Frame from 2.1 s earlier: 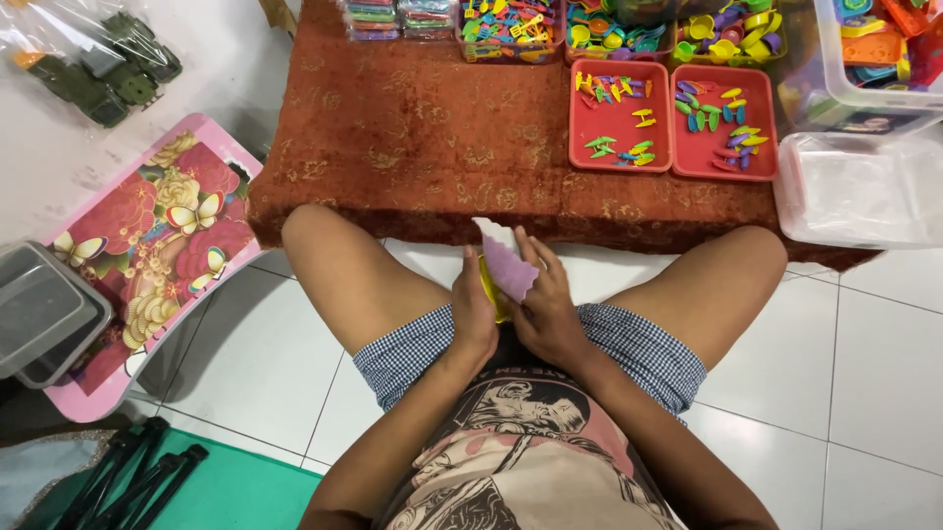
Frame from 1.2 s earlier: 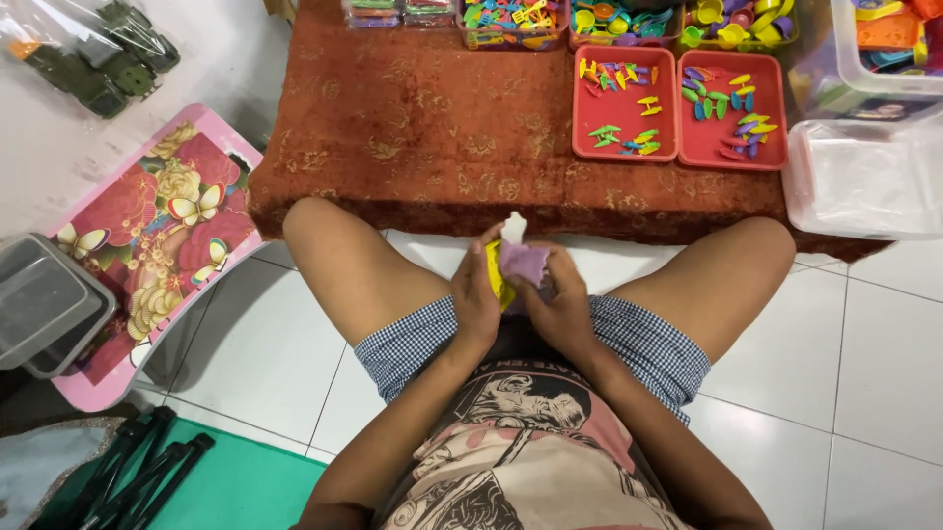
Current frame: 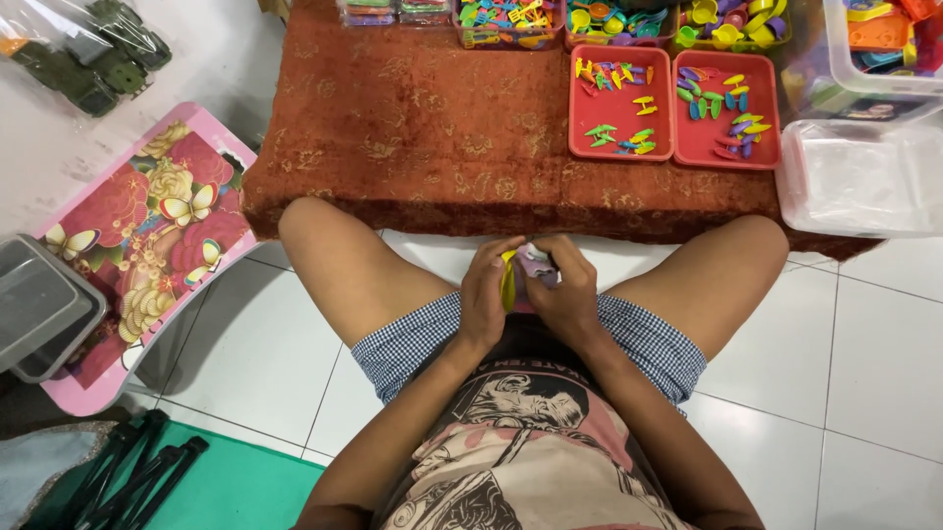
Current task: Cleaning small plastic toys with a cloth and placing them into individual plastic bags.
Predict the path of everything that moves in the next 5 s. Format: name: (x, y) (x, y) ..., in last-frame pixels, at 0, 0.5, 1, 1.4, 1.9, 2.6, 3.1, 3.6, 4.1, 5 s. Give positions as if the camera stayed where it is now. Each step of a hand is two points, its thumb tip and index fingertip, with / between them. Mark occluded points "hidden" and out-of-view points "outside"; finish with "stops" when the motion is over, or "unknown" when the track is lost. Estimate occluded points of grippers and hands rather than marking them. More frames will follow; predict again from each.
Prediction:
yellow toy stove: (508, 280) (511, 288) (528, 277) (521, 279) (519, 283) (512, 271) (507, 255) (492, 260) (501, 258) (501, 273)
purple and white cloth: (535, 265) (534, 267) (553, 255) (548, 269) (542, 273) (534, 265) (515, 281) (530, 269) (498, 285) (520, 264)
left hand: (499, 258)/(525, 239) (502, 255)/(525, 243) (533, 282)/(529, 234) (515, 262)/(541, 250) (508, 255)/(541, 249) (512, 262)/(527, 229) (495, 259)/(516, 225) (465, 257)/(494, 226) (475, 260)/(502, 228) (486, 264)/(516, 235)
right hand: (524, 259)/(528, 252) (522, 257)/(527, 253) (541, 258)/(550, 246) (529, 263)/(540, 258) (525, 265)/(529, 260) (519, 277)/(528, 258) (506, 299)/(502, 290) (521, 278)/(522, 264) (518, 291)/(495, 275) (515, 270)/(514, 259)

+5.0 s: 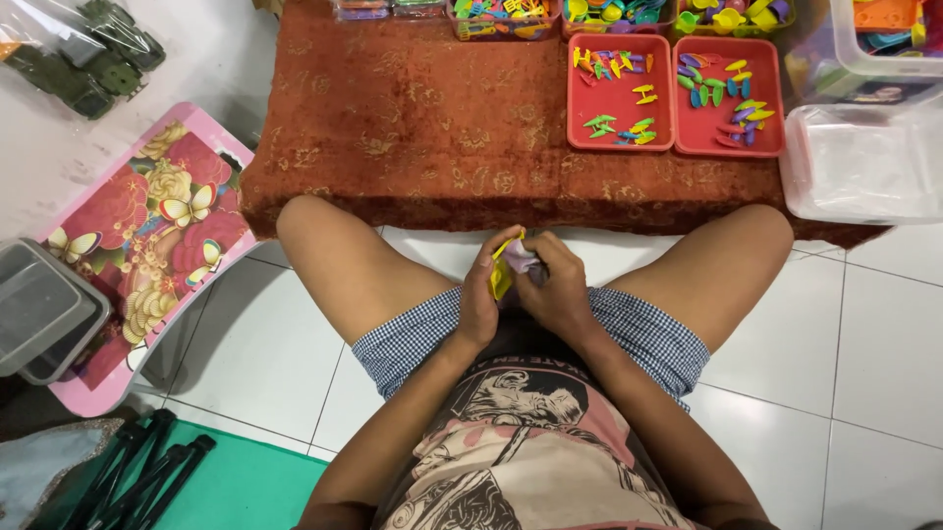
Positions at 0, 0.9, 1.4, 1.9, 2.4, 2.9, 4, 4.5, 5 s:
yellow toy stove: (502, 266) (502, 262) (501, 265) (496, 259) (495, 261) (503, 252) (501, 237) (498, 213) (593, 240)
purple and white cloth: (522, 258) (531, 263) (522, 262) (503, 291) (510, 278) (507, 280) (533, 222) (521, 198) (623, 258)
left hand: (486, 258)/(517, 228) (478, 250)/(510, 226) (482, 254)/(514, 229) (469, 251)/(504, 225) (467, 252)/(502, 226) (480, 251)/(509, 224) (490, 228)/(519, 227) (520, 208)/(523, 213) (612, 252)/(616, 259)
right hand: (517, 264)/(515, 253) (524, 256)/(526, 250) (518, 260)/(514, 250) (511, 291)/(492, 279) (522, 277)/(504, 267) (500, 280)/(495, 266) (514, 247)/(560, 187) (503, 234)/(516, 182) (405, 429)/(402, 383)

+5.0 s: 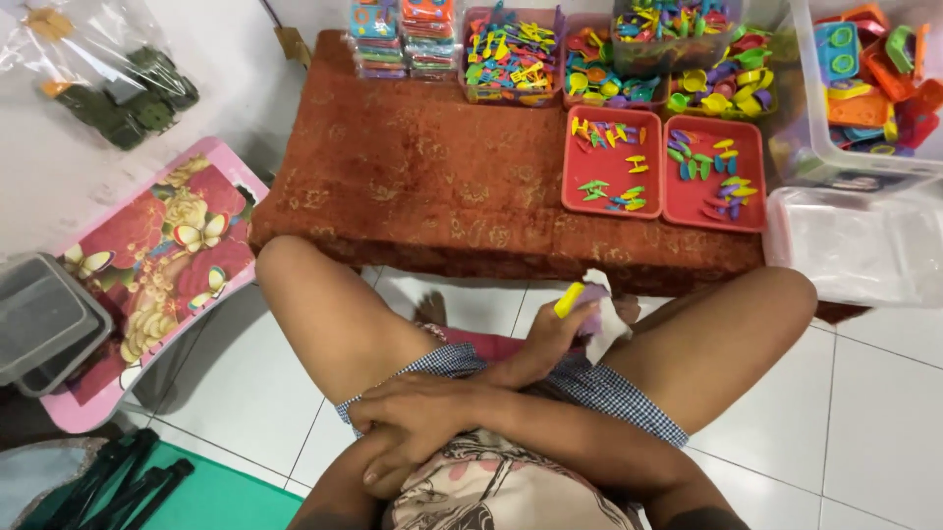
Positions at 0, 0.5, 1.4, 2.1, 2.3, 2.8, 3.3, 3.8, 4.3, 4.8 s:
yellow toy stove: (569, 299) (505, 283) hidden (530, 224) (509, 182) stops
purple and white cloth: (600, 315) (546, 299) (500, 252) (526, 188) (589, 169) (587, 154) (509, 178) (537, 222) (554, 228) (544, 194)
small red toy pot: hidden hidden hidden hidden hidden hidden hidden hidden (720, 77) (629, 135)
left hand: (589, 310)/(593, 315) (529, 279)/(528, 279) (503, 272)/(517, 270) (512, 208)/(531, 202) (481, 148)/(507, 152) (503, 153)/(492, 151) (467, 154)/(498, 153) (521, 199)/(536, 200) (532, 227)/(537, 206) (508, 179)/(532, 172)
right hand: (378, 481)/(378, 432) (409, 399)/(404, 379) (511, 277)/(504, 237) (549, 210)/(537, 197) (637, 137)/(616, 143) (637, 119)/(608, 137) (676, 88)/(681, 82) (699, 96)/(707, 89) (711, 85)/(720, 73) (612, 115)/(628, 82)

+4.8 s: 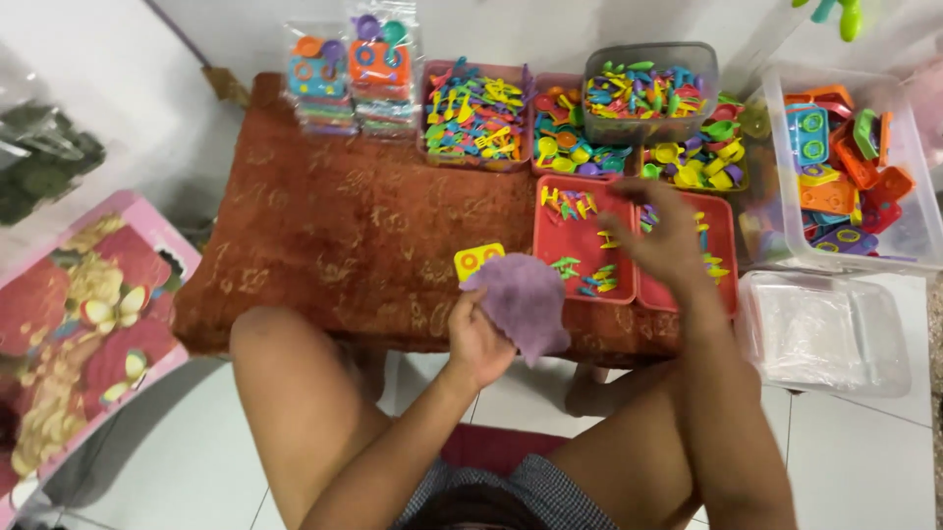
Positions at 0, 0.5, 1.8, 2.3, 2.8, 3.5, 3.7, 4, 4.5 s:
purple and white cloth: (522, 303) (487, 363) (490, 402) (482, 403) (481, 403) (480, 397) (485, 395) (496, 388) (501, 399)
small red toy pot: (610, 229) (476, 341) hidden hidden hidden hidden hidden hidden (496, 412)
left hand: (482, 287)/(508, 275) (420, 341)/(460, 320) (472, 390)/(486, 376) (474, 394)/(484, 381) (476, 389)/(484, 375) (466, 383)/(474, 369) (476, 389)/(484, 376) (480, 387)/(490, 373) (486, 402)/(490, 393)
right hand: (594, 221)/(611, 188) (591, 349)/(557, 354) (497, 419)/(497, 432) (485, 410)/(489, 424) (488, 414)/(488, 426) (486, 422)/(486, 427) (491, 406)/(493, 411) (512, 391)/(501, 394) (520, 391)/(506, 395)

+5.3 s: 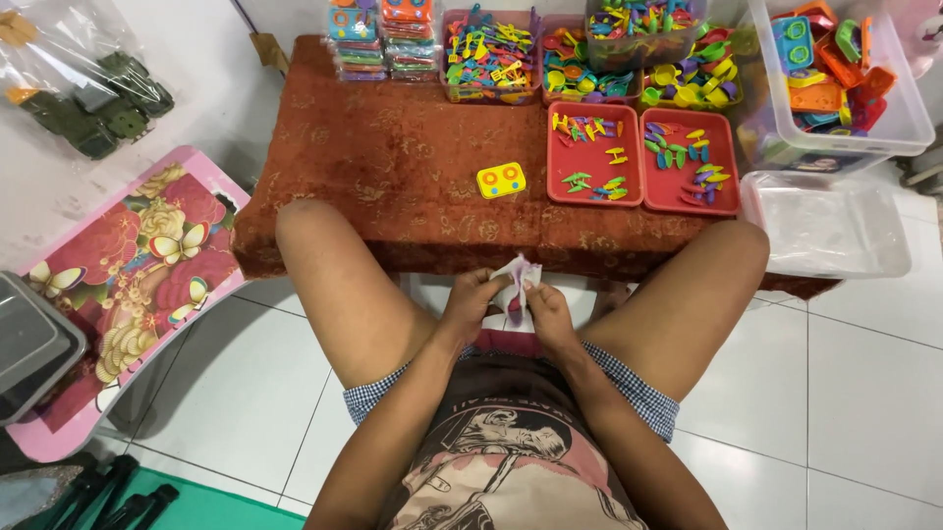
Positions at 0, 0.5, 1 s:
right hand: (529, 284)/(520, 296) (523, 280)/(521, 292) (510, 286)/(516, 298)

